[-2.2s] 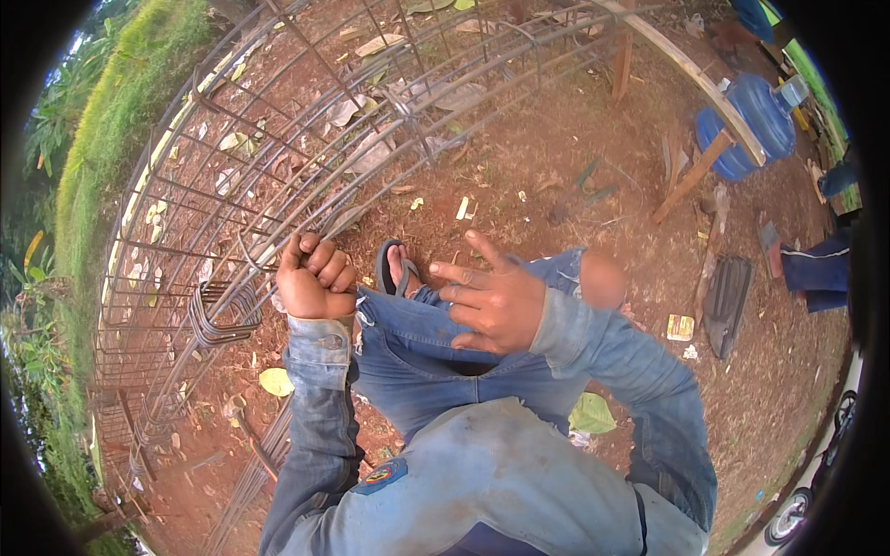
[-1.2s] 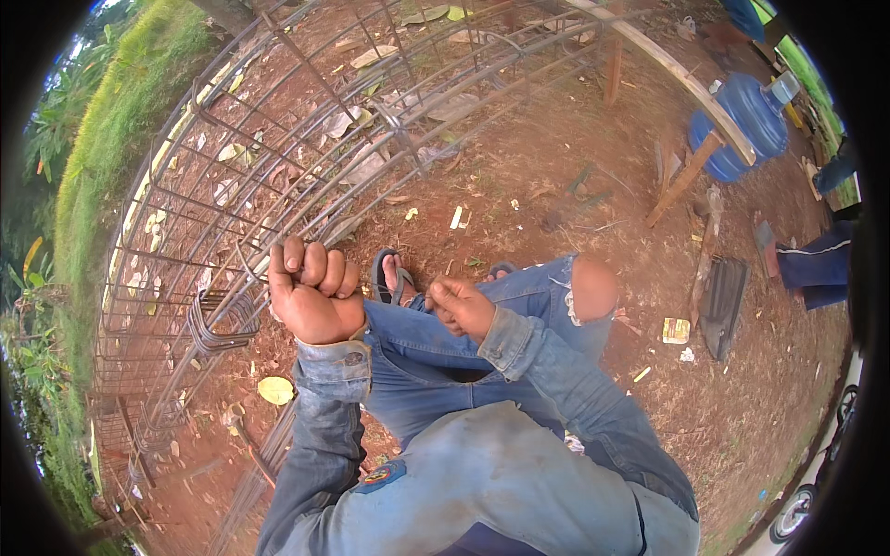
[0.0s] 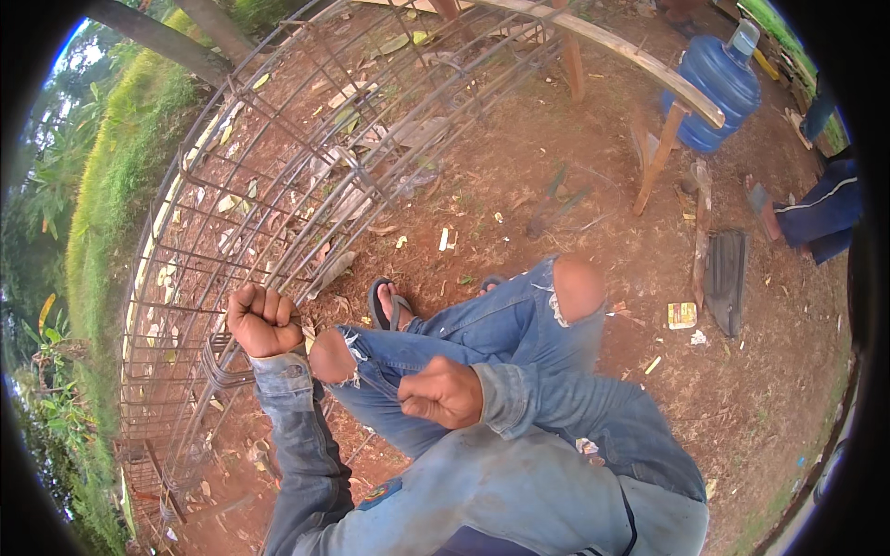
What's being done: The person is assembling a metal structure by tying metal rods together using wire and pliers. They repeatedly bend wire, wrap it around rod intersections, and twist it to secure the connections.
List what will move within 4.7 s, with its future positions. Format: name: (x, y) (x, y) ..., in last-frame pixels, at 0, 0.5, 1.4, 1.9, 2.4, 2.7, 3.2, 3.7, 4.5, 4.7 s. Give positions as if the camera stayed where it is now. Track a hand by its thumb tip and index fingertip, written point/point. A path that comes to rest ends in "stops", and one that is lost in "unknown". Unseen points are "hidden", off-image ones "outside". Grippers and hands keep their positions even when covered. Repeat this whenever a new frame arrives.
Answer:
thin tie wire: hidden hidden (453, 235) (396, 216) (385, 200) (380, 206) (383, 202) (389, 196) (400, 214) (397, 206)
left hand: (243, 285)/(245, 314) (246, 271)/(242, 296) (387, 221)/(372, 201) (372, 225)/(366, 208) (362, 201)/(335, 134) (364, 202)/(345, 148) (365, 202)/(337, 153) stops
right hand: (404, 414)/(408, 404) (453, 354)/(460, 379) (457, 233)/(448, 233) (407, 235)/(409, 218) (393, 212)/(388, 189) (392, 220)/(381, 204) (395, 211)/(382, 195) (401, 211)/(395, 186) (407, 212)/(403, 208) (397, 207)/(391, 201)

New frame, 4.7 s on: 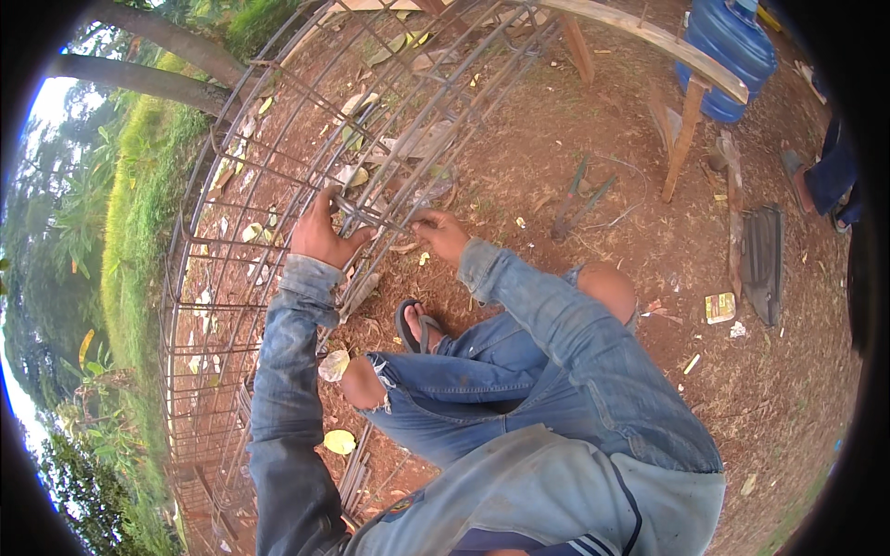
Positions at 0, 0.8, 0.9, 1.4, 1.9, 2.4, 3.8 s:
left hand: (374, 232)/(334, 189) (371, 236)/(333, 188) (370, 236)/(332, 187) (370, 238)/(332, 191) (374, 236)/(335, 190) (371, 234)/(336, 189) (411, 238)/(402, 239)
right hand: (410, 228)/(404, 222) (400, 228)/(390, 219) (399, 227)/(390, 217) (401, 231)/(393, 227) (404, 225)/(397, 230) (406, 245)/(398, 235) (407, 253)/(398, 239)

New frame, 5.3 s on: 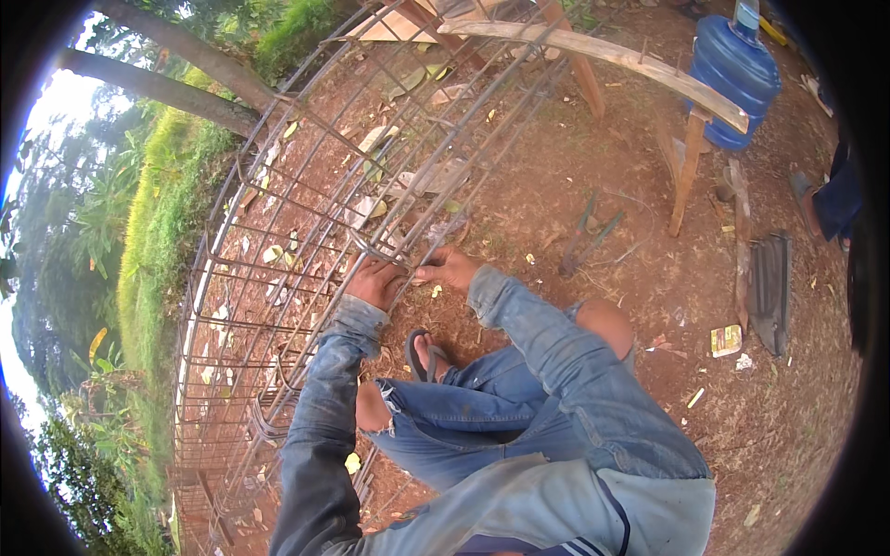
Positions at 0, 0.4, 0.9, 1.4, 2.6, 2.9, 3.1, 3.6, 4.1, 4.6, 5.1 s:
left hand: (402, 283)/(401, 274) (405, 270)/(405, 263) (401, 275)/(401, 266) (405, 270)/(394, 257) (428, 308)/(430, 282) (406, 273)/(399, 261) (416, 274)/(416, 269) (421, 255)/(417, 269) (404, 271)/(406, 270) stops

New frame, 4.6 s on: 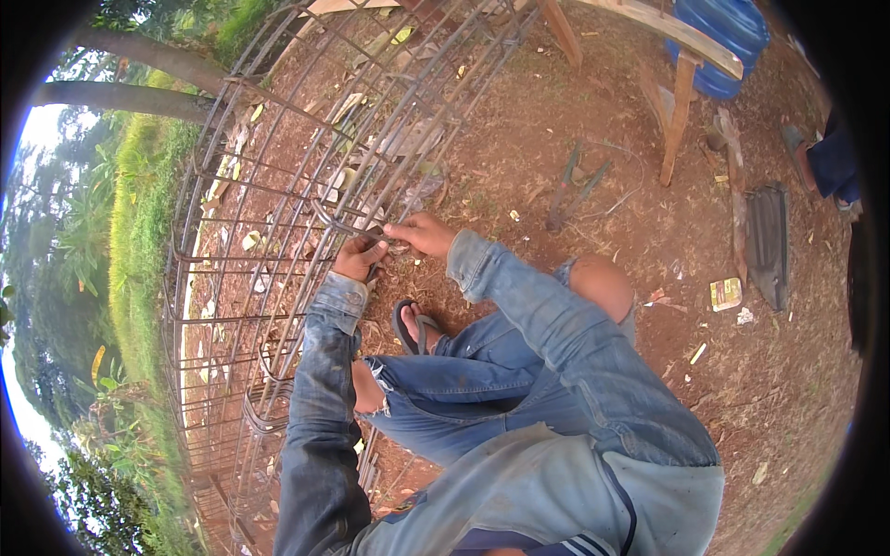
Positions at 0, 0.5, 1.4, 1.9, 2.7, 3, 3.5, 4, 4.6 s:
thin tie wire: (384, 236) (385, 236) (393, 235) (389, 239) (403, 238) (402, 241) (409, 241) (427, 226) (433, 222)
left hand: (384, 244)/(386, 236) (383, 241)/(388, 235) (386, 243)/(389, 242) (388, 244)/(392, 239) (386, 242)/(393, 240) (389, 243)/(392, 240) (397, 237)/(400, 235) (418, 222)/(416, 218) (425, 219)/(420, 217)
right hand: (385, 232)/(397, 246) (383, 232)/(387, 239) (397, 230)/(393, 230) (389, 233)/(392, 233) (407, 228)/(401, 227) (414, 241)/(406, 235) (416, 246)/(418, 242) (424, 246)/(442, 225) (433, 230)/(446, 220)

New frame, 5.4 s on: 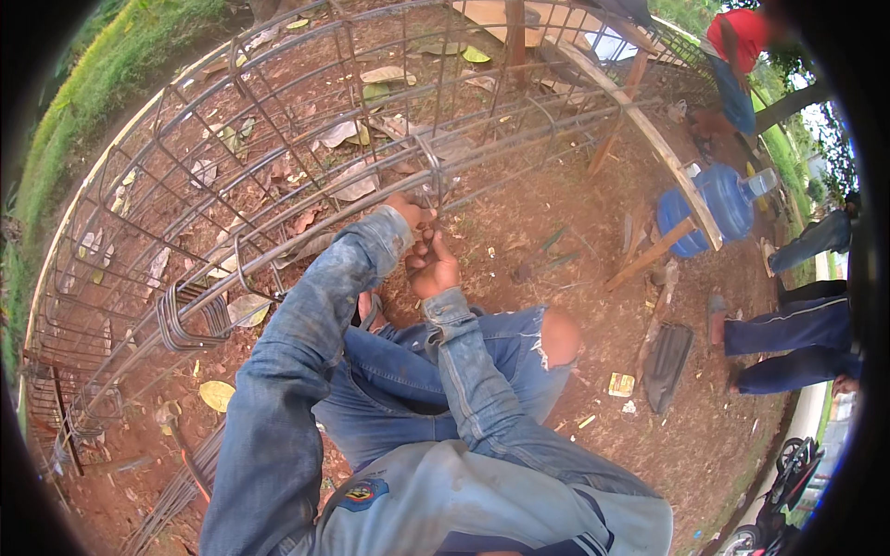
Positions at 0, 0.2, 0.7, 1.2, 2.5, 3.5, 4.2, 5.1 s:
green-handled pliers: (542, 260) (542, 260) (542, 260) (542, 260) (535, 254) (666, 359) (469, 289) (452, 258)
thin tie wire: (435, 227) (428, 225) (437, 220) (439, 212) (418, 216) hidden (436, 210) (436, 210)
left hand: (432, 215)/(422, 210) (426, 212)/(419, 210) (429, 213)/(426, 213) (437, 210)/(427, 213) (419, 213)/(412, 211) (420, 190)/(416, 184) (483, 255)/(466, 256) (469, 239)/(461, 231)
right hand: (440, 232)/(432, 220) (432, 231)/(427, 218) (447, 234)/(444, 217) (442, 221)/(446, 233) (534, 267)/(526, 258) (693, 326)/(685, 285) (458, 293)/(454, 280) (456, 292)/(461, 282)

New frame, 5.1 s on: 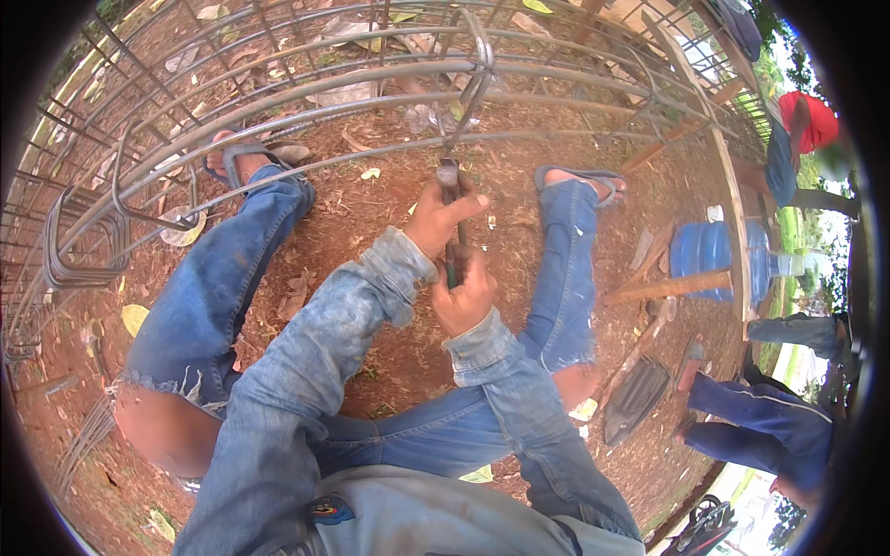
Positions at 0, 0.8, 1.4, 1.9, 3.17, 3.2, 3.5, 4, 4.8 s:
green-handled pliers: (453, 222) (451, 223) (445, 223) (449, 228) (495, 199) (495, 198) (505, 187) (486, 215) (447, 215)
thin tie wire: (448, 149) (434, 149) (424, 153) (432, 151) (444, 152) (444, 152) (446, 147) (446, 155) (434, 150)
left hand: (482, 201)/(471, 186) (476, 191)/(462, 187) (477, 216)/(460, 220) (470, 229)/(458, 229) (523, 179)/(521, 188) (524, 178)/(523, 186) (532, 167)/(531, 172) (507, 196)/(504, 214) (477, 226)/(469, 235)
right hand: (441, 264)/(453, 254) (443, 258)/(484, 232) (427, 274)/(456, 256) (419, 296)/(418, 282) (533, 225)/(539, 203) (536, 225)/(540, 201) (546, 209)/(549, 187) (496, 273)/(505, 229) (439, 265)/(462, 256)

